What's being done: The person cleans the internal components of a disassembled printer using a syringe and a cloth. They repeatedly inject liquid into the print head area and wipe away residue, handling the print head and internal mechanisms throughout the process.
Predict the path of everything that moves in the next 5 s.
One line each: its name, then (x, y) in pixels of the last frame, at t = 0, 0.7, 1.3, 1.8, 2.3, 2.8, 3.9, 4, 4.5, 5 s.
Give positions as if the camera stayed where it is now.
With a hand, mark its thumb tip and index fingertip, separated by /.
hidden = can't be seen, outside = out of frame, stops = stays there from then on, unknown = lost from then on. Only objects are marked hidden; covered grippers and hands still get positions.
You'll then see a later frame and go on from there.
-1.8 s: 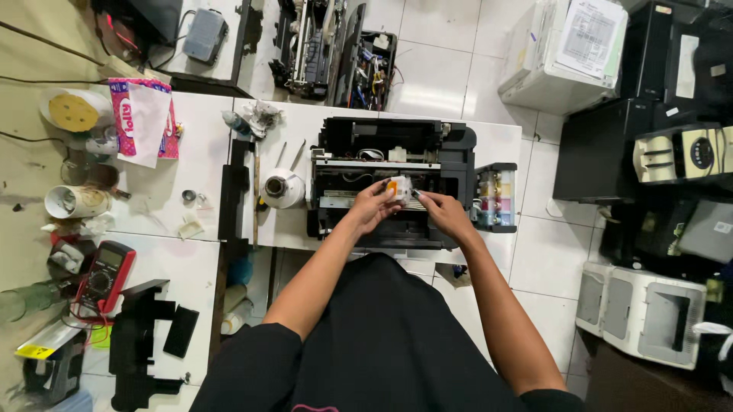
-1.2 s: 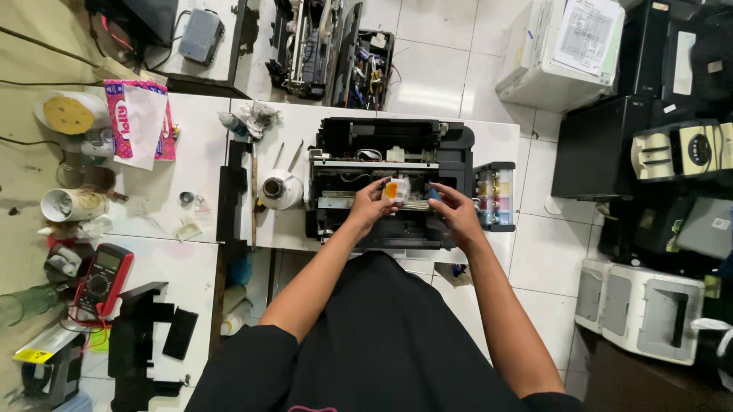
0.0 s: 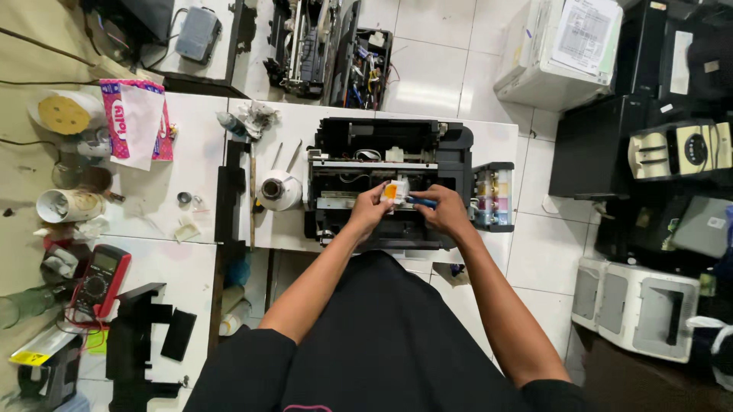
right hand: (415, 205)/(409, 193) (422, 193)/(430, 170) (440, 188)/(434, 189) (431, 190)/(425, 196) (434, 192)/(430, 191) (440, 207)/(441, 194) (439, 209)/(454, 207) stops

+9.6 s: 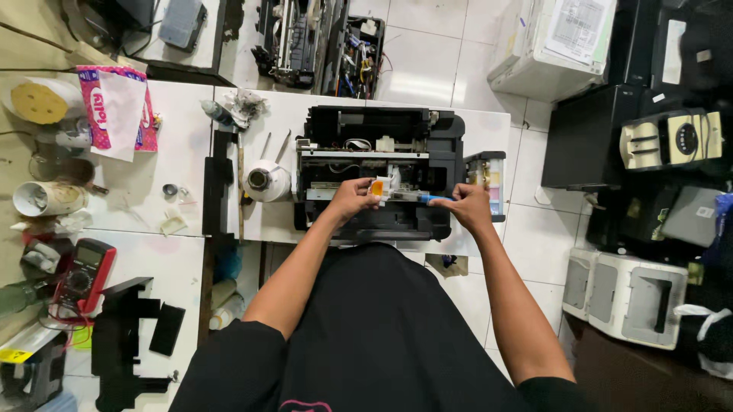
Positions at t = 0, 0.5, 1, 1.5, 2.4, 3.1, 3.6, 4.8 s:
syringe with blue plunger: (419, 198) (416, 199) (417, 201) (415, 198) (419, 196) (417, 193) (417, 193) (429, 152)
left hand: (379, 198)/(376, 178) (376, 195)/(377, 179) (375, 194)/(377, 182) (375, 194)/(374, 181) (377, 195)/(375, 178) (377, 192)/(374, 177) (378, 189)/(372, 174) (391, 180)/(383, 162)
right hand: (431, 204)/(459, 205) (428, 204)/(455, 204) (426, 207)/(453, 209) (425, 203)/(452, 206) (429, 201)/(456, 203) (427, 198)/(457, 204) (426, 201)/(452, 208) (439, 170)/(461, 190)

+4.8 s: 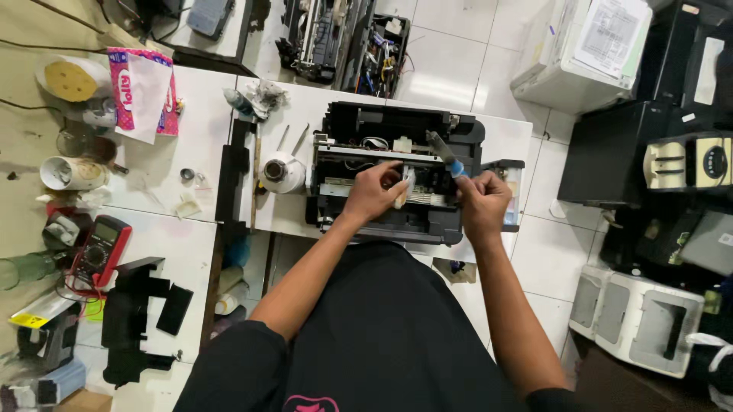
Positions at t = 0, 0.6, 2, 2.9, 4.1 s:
syringe with blue plunger: (449, 158) (342, 183) (275, 194) (275, 177) (356, 129)
yellow ink damper cartridge: (402, 192) hidden (368, 197) (368, 197) hidden
left hand: (408, 182)/(401, 164) (337, 165)/(342, 186) (239, 185)/(256, 200) (295, 181)/(279, 157) (287, 100)/(292, 80)
right hand: (458, 176)/(479, 198) (341, 225)/(337, 166) (291, 241)/(279, 186) (277, 183)/(279, 171) (378, 128)/(374, 124)

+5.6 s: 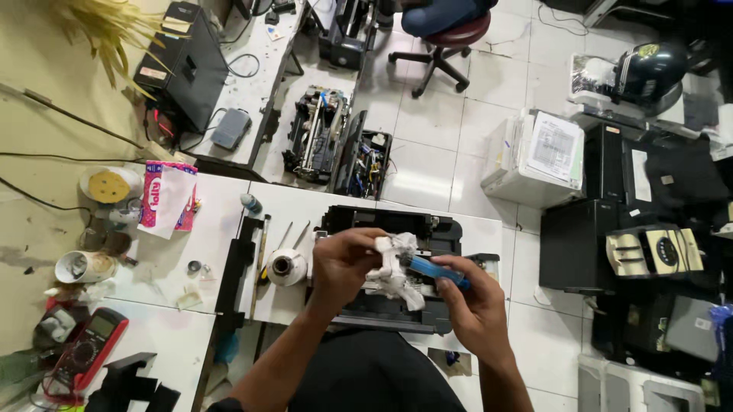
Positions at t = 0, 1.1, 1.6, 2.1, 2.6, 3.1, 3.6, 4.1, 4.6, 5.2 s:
syringe with blue plunger: (431, 269) (432, 281) (427, 296) (432, 303) (436, 293) (434, 289) (432, 283) (431, 267) (456, 259) (462, 281)
ink-stained white cloth: (395, 268) (412, 283) (414, 297) (411, 320) (416, 305) (408, 308) (409, 292) (414, 271) (289, 188) (277, 232)
left hand: (386, 258)/(381, 248) (412, 281)/(411, 262) (413, 282)/(413, 269) (419, 286)/(421, 282) (420, 276)/(421, 271) (419, 264)/(432, 272) (420, 265)/(425, 265) (419, 256)/(422, 247) (293, 193)/(295, 183) (395, 266)/(398, 248)
right hand: (441, 282)/(435, 261) (431, 295)/(437, 274) (432, 303)/(419, 288) (443, 302)/(430, 292) (444, 296)/(436, 284) (442, 287)/(428, 271) (446, 285)/(432, 272) (445, 266)/(432, 257) (467, 257)/(455, 248) (463, 283)/(463, 277)

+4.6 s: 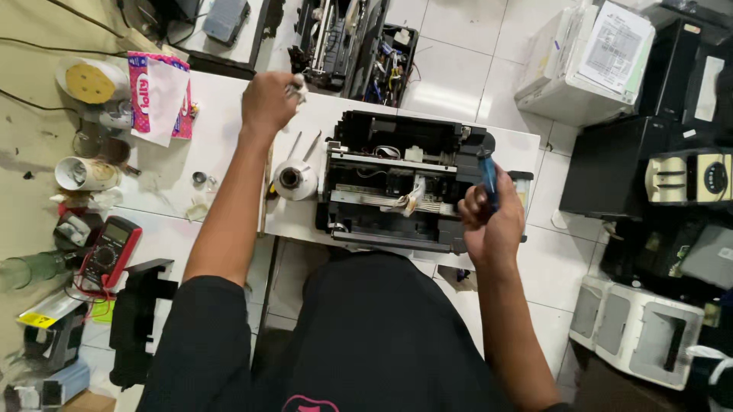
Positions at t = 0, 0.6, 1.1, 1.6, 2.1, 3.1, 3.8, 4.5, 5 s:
syringe with blue plunger: (489, 177) (488, 203) (483, 216) (467, 208) (430, 201) (434, 204) (432, 207) (435, 201) (447, 198)
magenta ink damper cartridge: hidden hidden hidden (401, 185) (397, 201) (419, 196) (418, 199) (416, 193) (415, 192)
ink-stained white cloth: (295, 90) (285, 144) stops
left hand: (300, 95)/(302, 83) (415, 184)/(419, 164) (419, 194)/(424, 187) (404, 195)/(405, 165) (408, 211)/(396, 182) (414, 202)/(411, 189) (415, 205)/(410, 187) stops
right hand: (504, 176)/(489, 165) (489, 206)/(489, 199) (479, 215)/(480, 209) (463, 210)/(462, 203) (409, 199)/(416, 204) (439, 204)/(433, 203) (435, 211)/(431, 205) (435, 207)/(437, 190) (463, 204)/(466, 190)

